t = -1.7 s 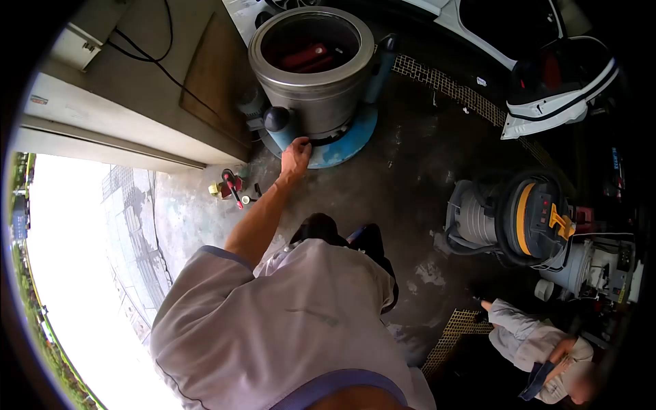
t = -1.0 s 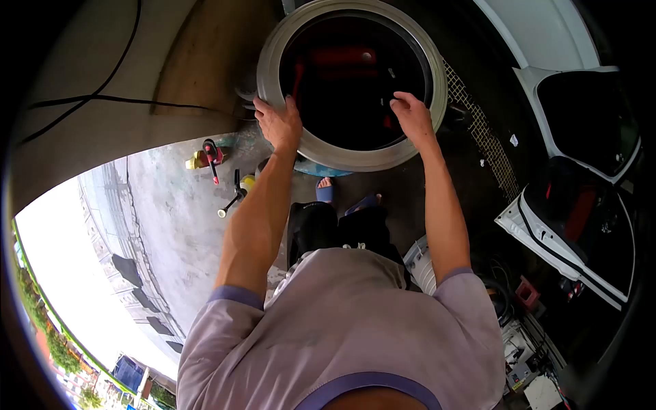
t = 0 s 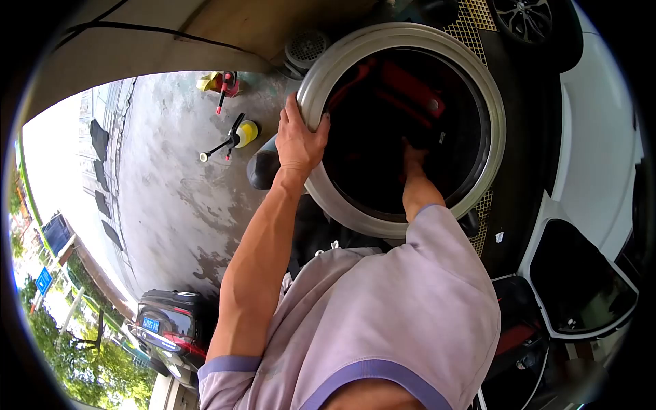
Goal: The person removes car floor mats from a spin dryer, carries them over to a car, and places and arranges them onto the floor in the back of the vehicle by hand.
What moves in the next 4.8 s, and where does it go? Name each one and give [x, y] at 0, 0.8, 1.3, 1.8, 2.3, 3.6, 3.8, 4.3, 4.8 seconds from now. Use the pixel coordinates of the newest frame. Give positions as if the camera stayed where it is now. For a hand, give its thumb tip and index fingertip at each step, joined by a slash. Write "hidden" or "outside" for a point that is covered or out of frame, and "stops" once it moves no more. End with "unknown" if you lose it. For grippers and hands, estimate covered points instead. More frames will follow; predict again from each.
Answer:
maroon car mat with red stripes: [395, 128] [406, 293] [388, 383] [394, 304] [397, 344] outside outside outside [363, 395]
left hand: [327, 116]/[293, 92] [330, 118]/[294, 95] [317, 203]/[355, 169] [328, 221]/[328, 186] [323, 235]/[326, 226] [353, 294]/[371, 279] [386, 337]/[399, 326] outside [386, 368]/[387, 363]
right hand: [403, 137]/[424, 151] [422, 221]/[424, 214] [502, 377]/[516, 357] [435, 267]/[438, 257] [451, 301]/[454, 291] [386, 383]/[398, 378] outside outside [346, 356]/[344, 355]

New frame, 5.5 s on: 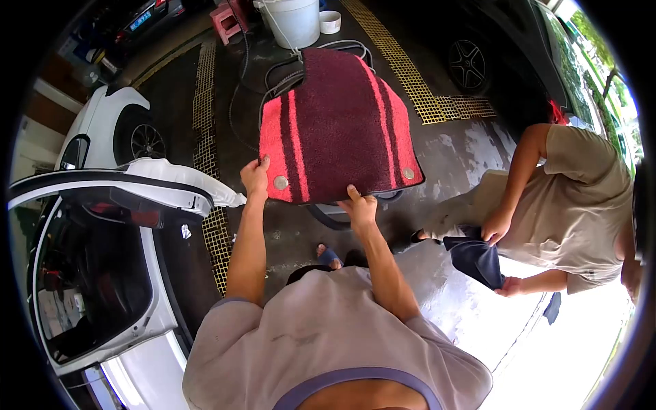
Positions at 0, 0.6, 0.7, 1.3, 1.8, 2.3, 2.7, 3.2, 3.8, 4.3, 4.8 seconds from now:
maroon car mat with red stripes: [340, 133] [335, 127] [335, 128] [336, 114] [343, 81] [338, 95] [343, 103] [360, 102] stops
maroon car mat with red stripes: hidden hidden hidden hidden hidden hidden hidden hidden outside [338, 385] [345, 402]
left hand: [266, 155]/[266, 159] [267, 153]/[268, 156] [268, 153]/[268, 154] [267, 149]/[267, 152] [260, 111]/[254, 103] [293, 146]/[270, 145] [344, 308]/[338, 316] [383, 385]/[373, 395] outside stops
right hand: [348, 186]/[347, 190] [357, 201]/[355, 205] [357, 202]/[358, 205] [409, 105]/[409, 108] [408, 45]/[403, 42] [355, 82]/[358, 69] [369, 112]/[374, 94] [373, 326]/[362, 320] outside [335, 388]/[316, 385] [339, 404]/[330, 399]

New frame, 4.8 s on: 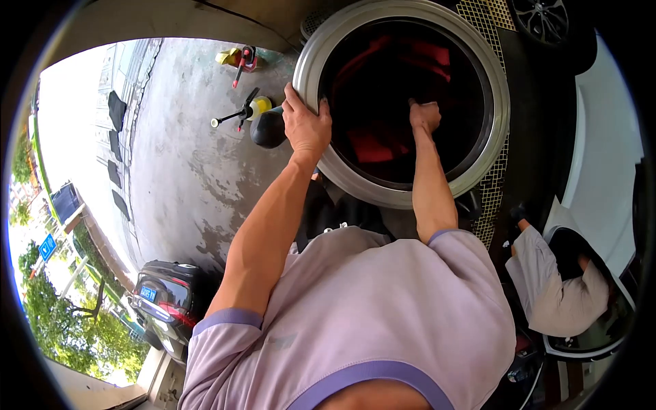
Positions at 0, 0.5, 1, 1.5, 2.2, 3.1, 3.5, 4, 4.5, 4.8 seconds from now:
maroon car mat with red stripes: [400, 108] [487, 247] [431, 334] [421, 364] [400, 398] [380, 380] [362, 364] outside [356, 379] [359, 375]
left hand: [325, 102]/[288, 85] [337, 118]/[307, 88] [382, 368]/[396, 358] [421, 387]/[423, 376] [436, 398]/[453, 397] [429, 380]/[441, 379] [411, 363]/[421, 364] outside [388, 371]/[385, 375] [389, 351]/[394, 356]
right hand: [411, 99]/[424, 107] [469, 279]/[499, 251] [442, 335]/[454, 315] [372, 378]/[406, 378] outside [357, 402]/[363, 400] [346, 386]/[350, 384] outside [332, 366]/[336, 369] [333, 356]/[337, 362]

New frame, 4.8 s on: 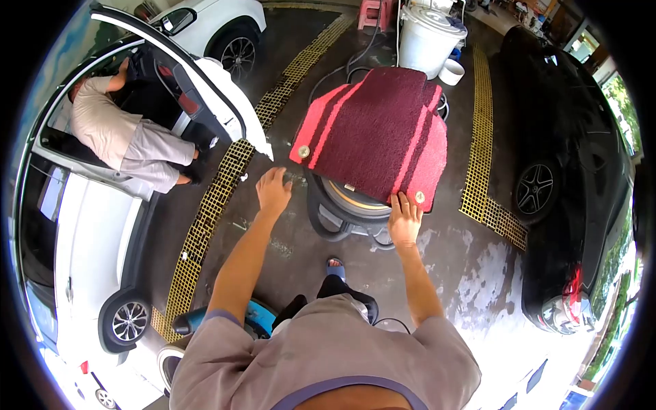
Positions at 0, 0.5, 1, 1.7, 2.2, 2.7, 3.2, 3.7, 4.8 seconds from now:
maroon car mat with red stripes: [374, 135] [370, 149] stops
large maroon car mat with red stripes: hidden hidden [203, 385] [213, 361] [218, 357] [221, 359] [209, 364] outside [173, 351]
left hand: [288, 186]/[284, 172] [228, 341]/[224, 338] outside [207, 407]/outside [208, 406]/outside [208, 406]/outside [207, 407]/outside [204, 409]/outside [186, 359]/[192, 356]
right hand: [395, 211]/[396, 195] [300, 288]/[297, 278] [202, 369]/[199, 367] [226, 377]/[218, 372] [239, 377]/[226, 370] [243, 383]/[239, 380] [226, 380]/[227, 377] [149, 392]/[146, 385] [182, 323]/[169, 319]

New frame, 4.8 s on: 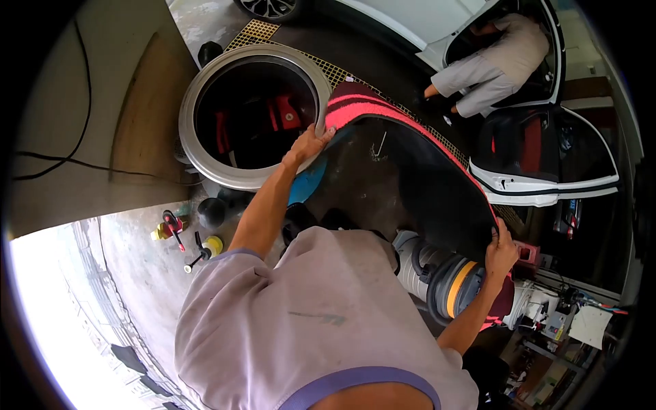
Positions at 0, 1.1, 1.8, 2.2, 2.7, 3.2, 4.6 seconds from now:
maroon car mat with red stripes: [500, 302] [500, 302] [500, 302] [500, 302] [500, 302] [515, 303] [448, 390]
large maroon car mat with red stripes: [430, 169] [482, 252] [475, 236] [429, 224] [464, 228] [501, 238] [550, 327]
left hand: [332, 129]/[308, 123] [472, 269]/[488, 243] [472, 203]/[480, 201] [434, 203]/[443, 204] [468, 209]/[474, 207] [515, 214]/[516, 206] [598, 309]/[596, 306]
right hand: [497, 232]/[501, 218] [508, 254]/[511, 248] [501, 239]/[500, 231] [461, 288]/[465, 293] [478, 291]/[490, 290] [509, 307]/[511, 308] [466, 409]/outside

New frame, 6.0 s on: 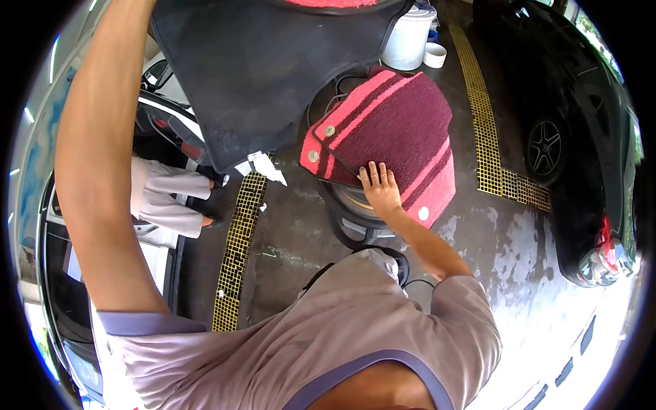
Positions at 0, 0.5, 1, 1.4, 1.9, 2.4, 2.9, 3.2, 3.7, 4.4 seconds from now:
maroon car mat with red stripes: [326, 161] [422, 225] [501, 287] [476, 300] [418, 288] [305, 307] [168, 284] [155, 316] [156, 366] [155, 390]
maroon car mat with red stripes: hidden hidden [511, 282] [495, 290] [432, 277] [324, 286] [179, 272] [159, 311] [153, 363] [151, 387]
large maroon car mat with red stripes: hidden hidden outside [386, 125] [370, 147] [370, 147] [370, 147] hidden hidden hidden

